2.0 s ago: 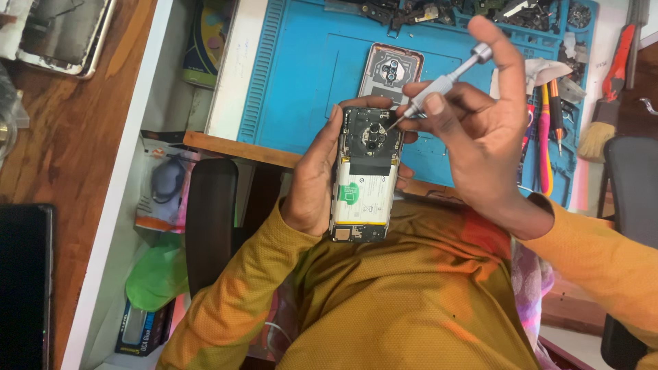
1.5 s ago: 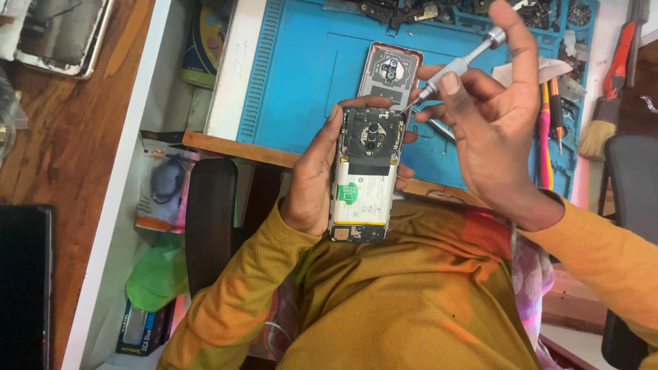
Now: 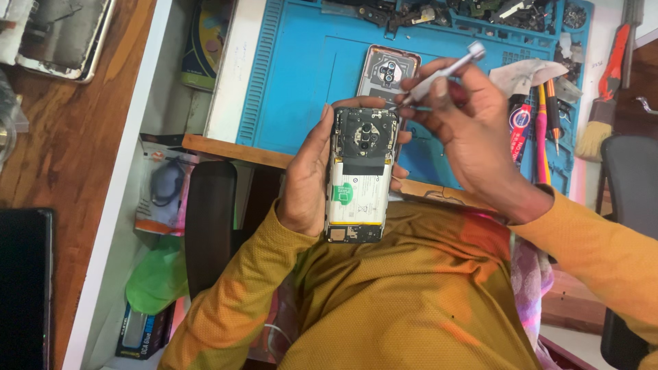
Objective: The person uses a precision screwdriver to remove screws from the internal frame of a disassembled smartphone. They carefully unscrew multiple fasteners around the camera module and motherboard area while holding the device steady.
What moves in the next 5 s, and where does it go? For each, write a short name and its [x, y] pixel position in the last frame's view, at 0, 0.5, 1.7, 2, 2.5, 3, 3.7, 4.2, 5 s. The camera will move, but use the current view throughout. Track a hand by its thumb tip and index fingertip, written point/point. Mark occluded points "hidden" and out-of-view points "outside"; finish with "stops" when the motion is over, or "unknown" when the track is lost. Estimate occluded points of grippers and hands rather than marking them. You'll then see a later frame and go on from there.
opened smartphone with white battery: [361, 176] [358, 172] [358, 170] [357, 170] [353, 172] [356, 170] [355, 170] [357, 174] [380, 192]
silver precision screwdriver: [437, 78] [440, 105] [431, 118] [429, 118] [419, 131] [409, 144] [444, 103] [453, 76] [458, 86]
black motherboard cover plate: [366, 141] [360, 136] [359, 134] [358, 134] [354, 136] [355, 133] [356, 134] [359, 138] [386, 157]
left hand: [320, 106]/[383, 102] [325, 105]/[371, 98] [317, 103]/[370, 97] [317, 103]/[370, 97] [317, 105]/[365, 102] [313, 102]/[364, 97] [313, 102]/[364, 96] [316, 103]/[372, 100] [346, 119]/[410, 109]
right hand: [442, 86]/[428, 73] [427, 122]/[475, 42] [417, 136]/[456, 68] [421, 130]/[456, 68] [423, 140]/[400, 133] [415, 127]/[413, 113] [430, 124]/[480, 36] [457, 73]/[443, 72] [440, 105]/[500, 25]

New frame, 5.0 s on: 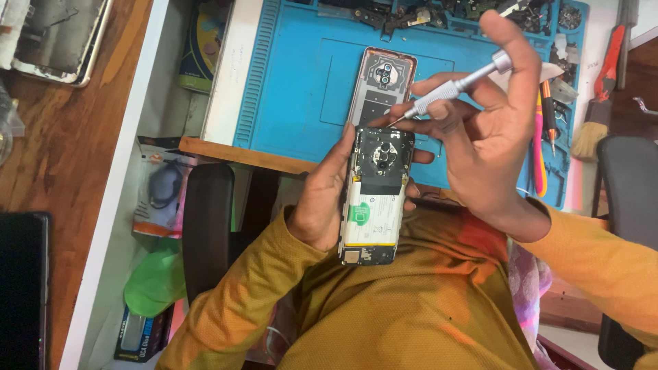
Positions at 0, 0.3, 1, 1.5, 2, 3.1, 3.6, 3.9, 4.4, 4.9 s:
opened smartphone with white battery: [376, 195] [375, 197] [365, 199] [366, 200] [368, 199] [365, 201] [364, 201] [367, 202] [375, 211] [374, 209]
silver precision screwdriver: [452, 89] [450, 103] [409, 122] [420, 110] [444, 85] [412, 118] [414, 117] [413, 114] [411, 130] [404, 136]
black motherboard cover plate: [382, 160] [383, 162] [370, 160] [374, 163] [377, 163] [371, 162] [371, 164] [375, 164] [383, 176] [380, 175]
left hand: [342, 123]/[405, 112] [342, 122]/[405, 113] [331, 129]/[384, 120] [335, 128]/[391, 120] [336, 126]/[402, 125] [334, 131]/[387, 129] [333, 128]/[398, 143] [335, 127]/[405, 135] [384, 154]/[411, 159] [378, 153]/[402, 153]
right hand: [434, 108]/[493, 28] [423, 119]/[488, 44] [439, 102]/[425, 61] [414, 128]/[448, 50] [439, 96]/[495, 9] [457, 92]/[422, 64] [401, 139]/[423, 74] [420, 115]/[424, 69] [396, 142]/[410, 86] [439, 111]/[405, 105]

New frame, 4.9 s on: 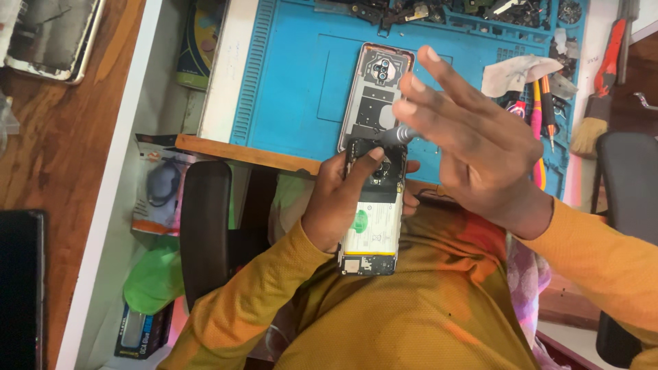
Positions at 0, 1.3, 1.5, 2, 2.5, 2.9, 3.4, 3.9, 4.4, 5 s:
opened smartphone with white battery: [373, 208] [371, 207] [371, 208] [368, 209] [368, 210] [369, 209] [368, 208] [368, 208] [370, 208] [356, 198]
silver precision screwdriver: [403, 134] [404, 108] [393, 125] [381, 133] [389, 126] [390, 126] [385, 129] [387, 124] [421, 83] [420, 142]
black motherboard cover plate: [379, 173] [380, 173] [377, 174] [367, 171] [373, 171] [376, 169] [374, 169] [372, 170] [377, 169] [355, 158]
left hand: [377, 151]/[402, 151] [380, 154]/[396, 163] [385, 160]/[393, 167] [402, 184]/[401, 172] [403, 185]/[401, 165] [406, 198]/[401, 163] [404, 197]/[400, 156] [407, 199]/[406, 167] [409, 193]/[402, 156] [296, 122]/[371, 112]
right hand: [439, 108]/[404, 101] [399, 122]/[428, 47] [378, 144]/[397, 89] [393, 127]/[377, 99] [415, 109]/[386, 78] [426, 93]/[392, 72] [407, 111]/[387, 90] [382, 149]/[399, 89] [416, 97]/[453, 11] [381, 190]/[372, 166]

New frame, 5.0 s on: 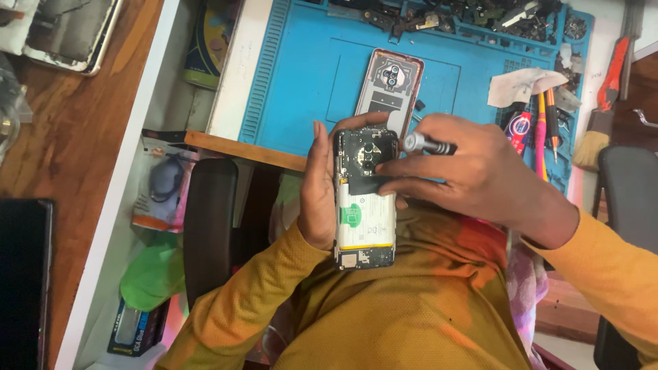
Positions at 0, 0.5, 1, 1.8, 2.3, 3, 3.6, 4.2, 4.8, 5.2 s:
silver precision screwdriver: [432, 146] [451, 147] [490, 74] [459, 84] [425, 124] [414, 135] [411, 141] [392, 161] [393, 155] [394, 145]
black motherboard cover plate: [367, 159] [369, 147] [409, 79] [384, 114] stops
left hand: [309, 121]/[384, 114] [317, 122]/[385, 123] [316, 122]/[386, 123] [355, 144]/[393, 123] [355, 145]/[392, 137] [349, 150]/[376, 150] [351, 151]/[379, 144] [347, 145]/[386, 152] [350, 146]/[392, 139] [345, 145]/[388, 140]
right hand: [392, 192]/[384, 167] [397, 168]/[401, 154] [437, 102]/[443, 93] [434, 109]/[425, 54] [399, 145]/[444, 72] [394, 153]/[433, 88] [389, 164]/[426, 99] [395, 169]/[389, 128] [402, 151]/[396, 117] [396, 156]/[401, 93]

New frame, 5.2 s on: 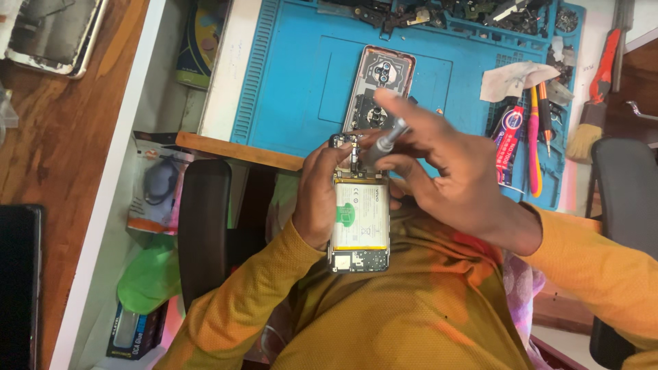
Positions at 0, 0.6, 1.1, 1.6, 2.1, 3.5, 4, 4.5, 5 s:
silver precision screwdriver: [386, 143] [393, 129] [392, 129] [392, 130] [374, 162] [370, 156] [366, 155] [371, 155] [484, 52]
left hand: [337, 143]/[381, 137] [342, 143]/[383, 128] [340, 141]/[383, 127] [339, 142]/[379, 133] [351, 160]/[356, 148] [340, 135]/[382, 145] [313, 130]/[366, 139] [357, 155]/[374, 137] [345, 145]/[395, 129]
right hand: [388, 154]/[390, 90] [391, 142]/[408, 76] [389, 144]/[407, 69] [391, 143]/[406, 71] [412, 167]/[368, 144] [399, 149]/[361, 134] [391, 151]/[354, 132] [383, 160]/[362, 128] [476, 42]/[491, 0]

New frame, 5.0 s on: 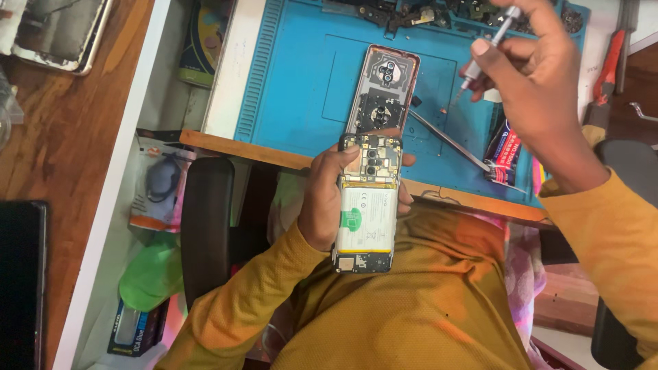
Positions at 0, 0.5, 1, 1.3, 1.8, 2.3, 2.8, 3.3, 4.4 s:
opened smartphone with white battery: [367, 203] [369, 200] [371, 201] [369, 199] [373, 202] [352, 188] [352, 189] [354, 191] [355, 194]
silver precision screwdriver: [485, 53] [471, 86] [470, 90] [470, 93] [469, 87] [471, 86] stops
black motherboard cover plate: [381, 114] [381, 114] [381, 114] [381, 114] [381, 114] [381, 114] [384, 111] [417, 97] [355, 158]
left hand: [348, 146]/[397, 130] [354, 146]/[390, 125] [354, 148]/[391, 130] [353, 147]/[388, 120] [355, 147]/[391, 127] [315, 129]/[360, 106] [301, 123]/[357, 107] [301, 123]/[364, 114] [304, 124]/[371, 123]
right hand: [476, 43]/[491, 2] [459, 78]/[467, 41] [459, 79]/[466, 42] [459, 79]/[465, 54] [462, 80]/[465, 57] [414, 103]/[420, 80] [391, 123]/[407, 93] [441, 80]/[437, 66] [381, 143]/[370, 119]

